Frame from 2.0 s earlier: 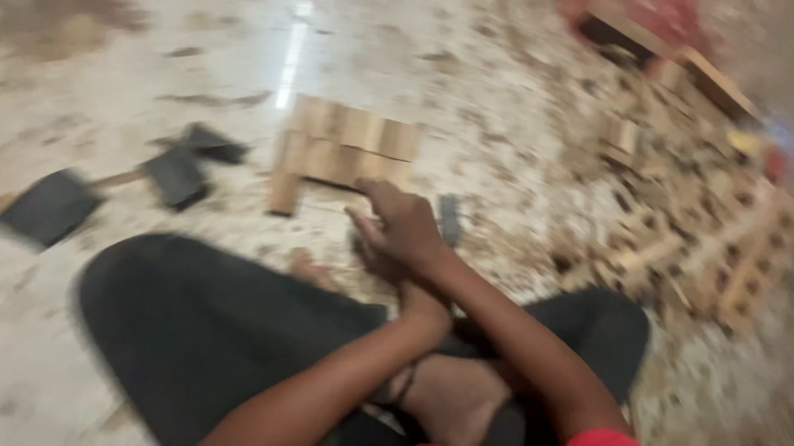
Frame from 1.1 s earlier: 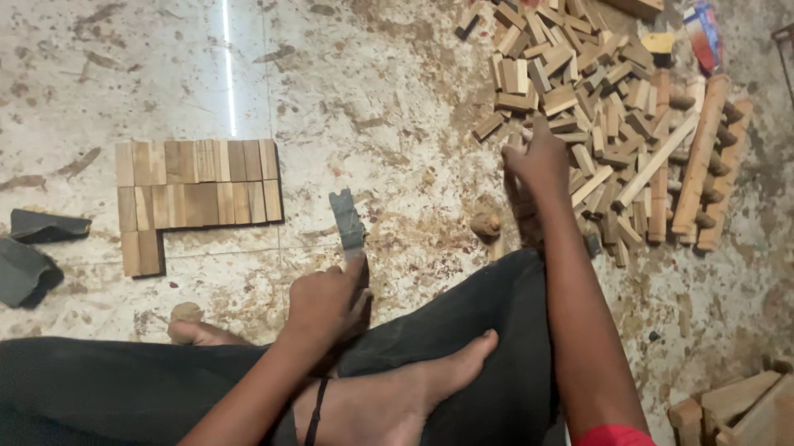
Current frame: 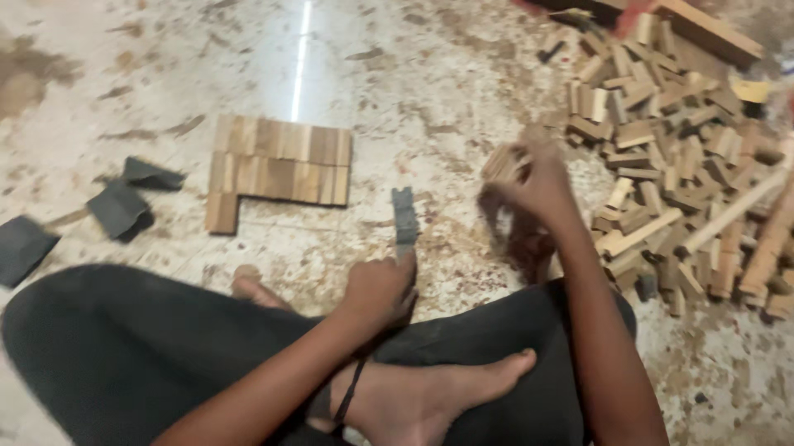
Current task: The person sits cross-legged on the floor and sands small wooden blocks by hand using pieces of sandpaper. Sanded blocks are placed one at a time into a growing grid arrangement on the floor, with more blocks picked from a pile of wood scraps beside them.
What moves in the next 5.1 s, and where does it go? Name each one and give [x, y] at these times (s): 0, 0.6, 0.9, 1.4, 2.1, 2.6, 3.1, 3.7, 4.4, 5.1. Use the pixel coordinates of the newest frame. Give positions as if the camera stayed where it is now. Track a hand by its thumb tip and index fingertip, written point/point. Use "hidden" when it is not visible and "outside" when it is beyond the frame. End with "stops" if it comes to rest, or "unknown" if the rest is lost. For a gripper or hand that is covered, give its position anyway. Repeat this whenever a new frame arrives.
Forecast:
pair of small brown wooden blocks: [502, 164] [402, 223] [399, 224] [397, 229] [399, 224] [405, 209] [402, 216] [366, 211] [357, 209] [357, 228]
left hand: [413, 291]/[406, 259] [405, 289]/[409, 259] [405, 297]/[405, 266] [404, 297]/[407, 258] [403, 300]/[410, 258] [402, 294]/[411, 254] [403, 296]/[414, 249] [404, 296]/[411, 266] [406, 300]/[411, 269] [409, 305]/[409, 295]
right hand: [489, 184]/[513, 148] [406, 246]/[405, 200] [404, 247]/[402, 203] [408, 247]/[404, 200] [405, 245]/[399, 202] [409, 229]/[408, 189] [406, 231]/[402, 190] [369, 232]/[358, 185] [362, 234]/[355, 189] [361, 247]/[351, 202]

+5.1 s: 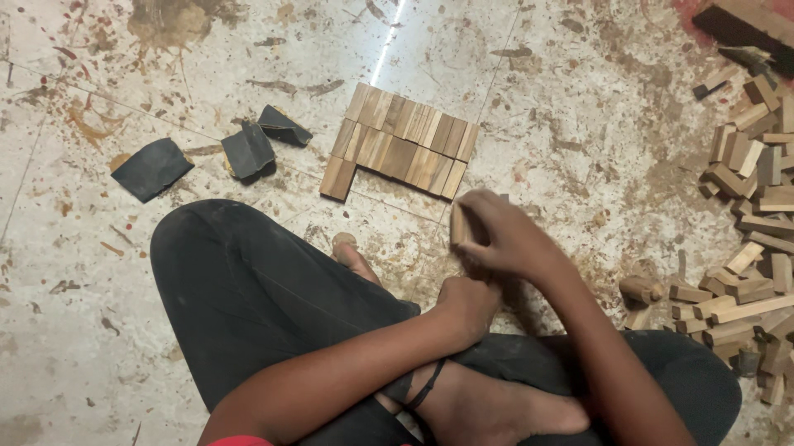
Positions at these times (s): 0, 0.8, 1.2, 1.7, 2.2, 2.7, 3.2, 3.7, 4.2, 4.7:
pair of small brown wooden blocks: [462, 225] [429, 237] [445, 227] [482, 147] [486, 173] [473, 171] [471, 172] [472, 171] [428, 239] [408, 233]
left hand: [481, 313]/[481, 302] [488, 298]/[492, 282] [482, 308]/[485, 295] [479, 312]/[503, 261] [479, 316]/[502, 262] [481, 317]/[502, 260] [483, 317]/[501, 260] [482, 316]/[500, 265] [498, 309]/[504, 287] [504, 304]/[509, 281]
right hand: [460, 245]/[460, 198] [430, 257]/[427, 206] [446, 246]/[443, 197] [484, 173]/[482, 132] [485, 191]/[489, 153] [466, 192]/[474, 154] [463, 194]/[471, 156] [464, 195]/[475, 153] [422, 266]/[425, 225] [403, 247]/[406, 226]

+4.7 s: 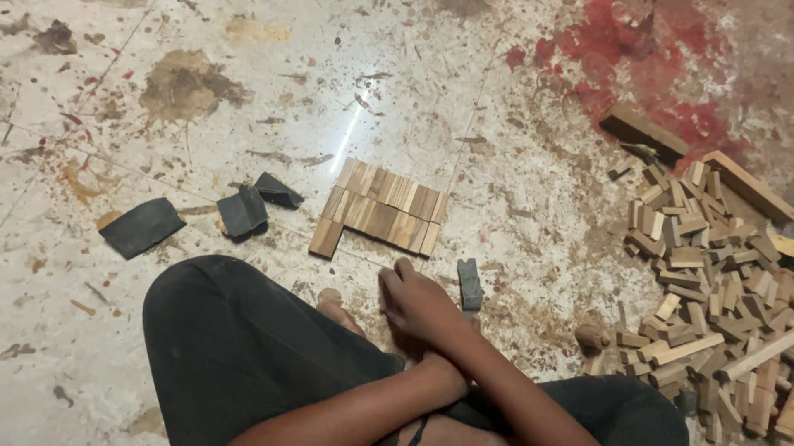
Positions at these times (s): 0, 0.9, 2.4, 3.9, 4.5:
pair of small brown wooden blocks: [387, 291] [346, 250] [349, 245] [342, 251] [342, 251]
pair of small pale wooden blocks: hidden hidden hidden [662, 336] [589, 311]
left hand: [476, 360]/[479, 338] [487, 360]/[490, 339] [480, 367]/[483, 348] [453, 357]/[457, 320] [453, 339]/[456, 320]
right hand: [386, 304]/[389, 283] [341, 274]/[343, 254] [343, 270]/[348, 250] [644, 333]/[673, 325] [577, 306]/[594, 292]

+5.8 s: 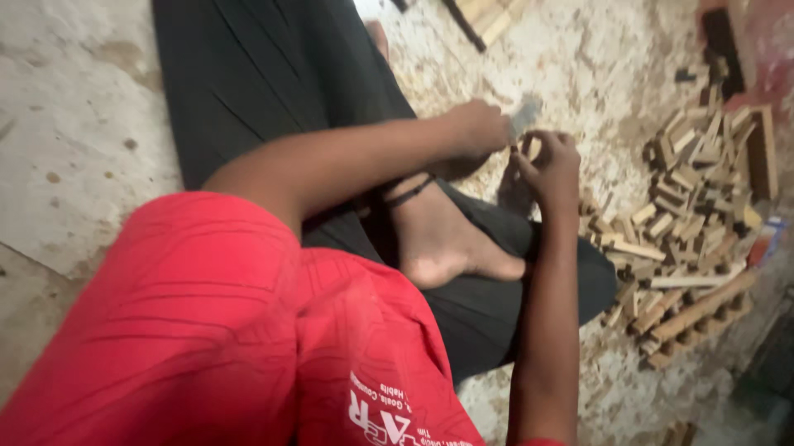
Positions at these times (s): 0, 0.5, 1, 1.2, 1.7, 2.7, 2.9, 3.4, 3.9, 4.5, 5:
pair of small pale wooden blocks: [528, 147] [526, 139] [506, 120] [487, 120] [496, 106] [431, 24] [421, 28] [422, 7] outside outside [418, 9]
left hand: [498, 142]/[495, 136] [453, 164]/[459, 156] [438, 176]/[453, 161] [443, 171]/[449, 162] [441, 178]/[456, 159] [430, 211]/[442, 194] [432, 210]/[445, 194] [432, 209]/[445, 193] [432, 210]/[446, 195] [432, 207]/[447, 194] [424, 201]/[440, 183]
right hand: [518, 157]/[532, 134] [512, 144]/[530, 121] [496, 136]/[508, 105] [485, 141]/[482, 112] [489, 123]/[493, 98] [415, 55]/[422, 6] [405, 61]/[415, 21] [404, 31]/[420, 15] [399, 20]/[418, 17] [400, 16]/[416, 10] [519, 85]/[539, 70]

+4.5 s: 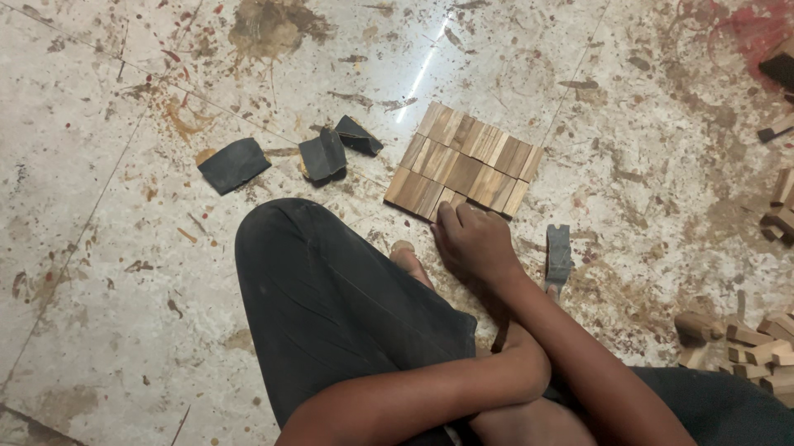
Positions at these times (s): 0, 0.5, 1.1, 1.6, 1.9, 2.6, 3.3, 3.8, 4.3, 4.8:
pair of small wooden blocks, one dark and one pale: hidden hidden [791, 205] [793, 203] [681, 196] [643, 231] [561, 253] [571, 245] [574, 272] [549, 262]
left hand: [532, 348]/[544, 326] [519, 353]/[531, 324] [514, 337]/[521, 313] [503, 320]/[513, 297] [515, 318]/[524, 297] [526, 321]/[531, 299] [532, 342]/[539, 311] [526, 352]/[540, 310] [527, 344]/[540, 307] [521, 337]/[533, 307]
right hand: [434, 226]/[446, 216] [572, 234]/[589, 213] [741, 205]/outside [732, 198]/[777, 190] [668, 205]/[687, 177] [622, 243]/[637, 209] [555, 269]/[557, 231] [568, 263]/[558, 233] [570, 280]/[566, 249] [541, 279]/[541, 246]

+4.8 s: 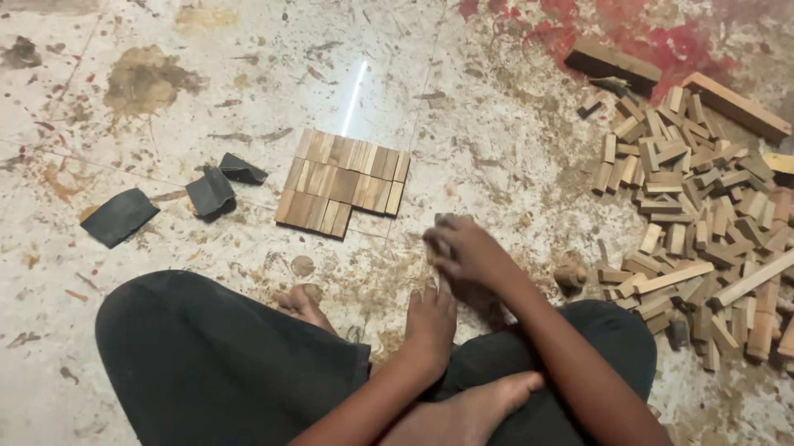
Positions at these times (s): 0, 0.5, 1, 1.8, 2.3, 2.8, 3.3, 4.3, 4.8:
pair of small wooden blocks, one dark and one pale: [438, 247] [381, 258] [361, 229] stops
left hand: [439, 325]/[446, 295] [452, 308]/[453, 287] [461, 326]/[462, 305] [459, 324]/[460, 298] [459, 324]/[459, 293] [455, 326]/[456, 299] [439, 325]/[443, 299] [433, 327]/[438, 302] [438, 323]/[444, 297]
right hand: [436, 264]/[430, 234] [379, 273]/[375, 248] [364, 252]/[363, 233] [353, 246]/[357, 233] [354, 241]/[357, 230] [369, 248]/[377, 227] [606, 196]/[617, 167] [591, 197]/[601, 161] [582, 190]/[598, 164]

